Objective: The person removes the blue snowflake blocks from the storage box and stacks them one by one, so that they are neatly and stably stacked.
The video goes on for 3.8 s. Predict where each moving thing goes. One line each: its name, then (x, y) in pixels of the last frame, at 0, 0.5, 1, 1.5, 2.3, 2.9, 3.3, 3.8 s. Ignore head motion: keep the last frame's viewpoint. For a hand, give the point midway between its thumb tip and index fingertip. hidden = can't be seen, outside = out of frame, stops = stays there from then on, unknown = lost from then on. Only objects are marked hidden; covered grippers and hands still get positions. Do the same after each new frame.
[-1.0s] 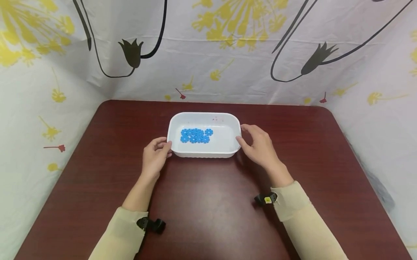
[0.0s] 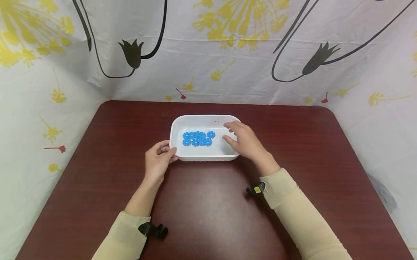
right hand: (227, 132) (221, 132) (218, 133) (217, 136) (219, 137) (221, 140) (220, 136) (219, 137)

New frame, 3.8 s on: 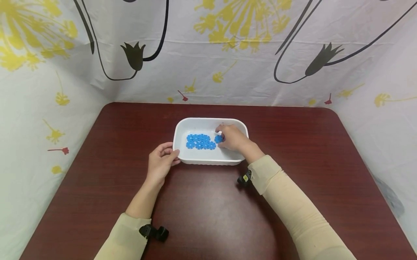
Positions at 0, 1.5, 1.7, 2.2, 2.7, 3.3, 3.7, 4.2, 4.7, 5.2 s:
blue snowflake block: (219, 139) (225, 128) (229, 127) (237, 125) (247, 125) (254, 137) (254, 139) stops
right hand: (220, 139) (227, 129) (231, 128) (239, 126) (249, 126) (257, 137) (257, 141) (255, 127) (240, 121) (235, 123)

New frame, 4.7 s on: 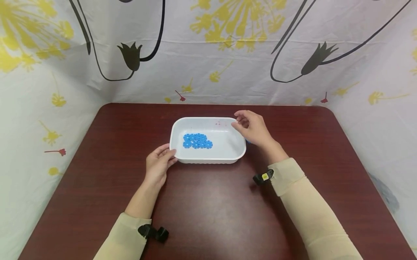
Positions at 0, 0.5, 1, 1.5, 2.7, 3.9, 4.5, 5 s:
blue snowflake block: (208, 144) (208, 144) (208, 144) (208, 144) (210, 144) (211, 142) (213, 131) (220, 126)
right hand: (237, 120) (232, 122) (224, 126) (216, 133) (212, 145) (213, 143) (215, 132) (222, 128)

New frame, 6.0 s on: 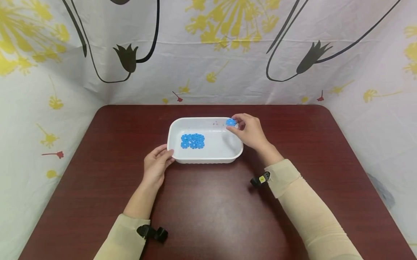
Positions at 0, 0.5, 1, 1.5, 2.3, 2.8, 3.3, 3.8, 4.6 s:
blue snowflake block: (231, 123) (240, 123) (246, 126) (249, 131) (248, 138) stops
right hand: (233, 124) (242, 124) (249, 126) (251, 133) (251, 138) (251, 139) (252, 131) (245, 121) (230, 121)

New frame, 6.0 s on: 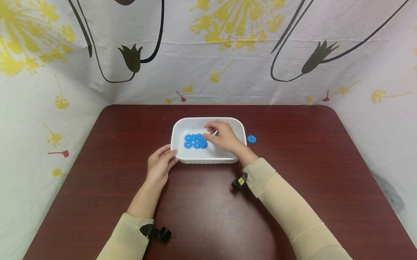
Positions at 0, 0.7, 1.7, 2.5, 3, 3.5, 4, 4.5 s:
blue snowflake block: (204, 145) (204, 145) (206, 142) (205, 138) (211, 133) (219, 127) (229, 125) (242, 125)
right hand: (208, 132) (205, 140) (209, 144) (207, 139) (213, 135) (222, 129) (232, 126) (245, 126)

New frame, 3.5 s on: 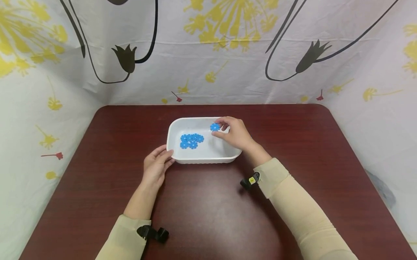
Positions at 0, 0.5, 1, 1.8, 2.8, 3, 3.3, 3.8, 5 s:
blue snowflake block: (215, 127) (225, 124) (238, 124) (249, 130) (248, 137) stops
right hand: (217, 129) (227, 125) (240, 125) (251, 130) (251, 138) (251, 138) (251, 137) (246, 126) (219, 125)

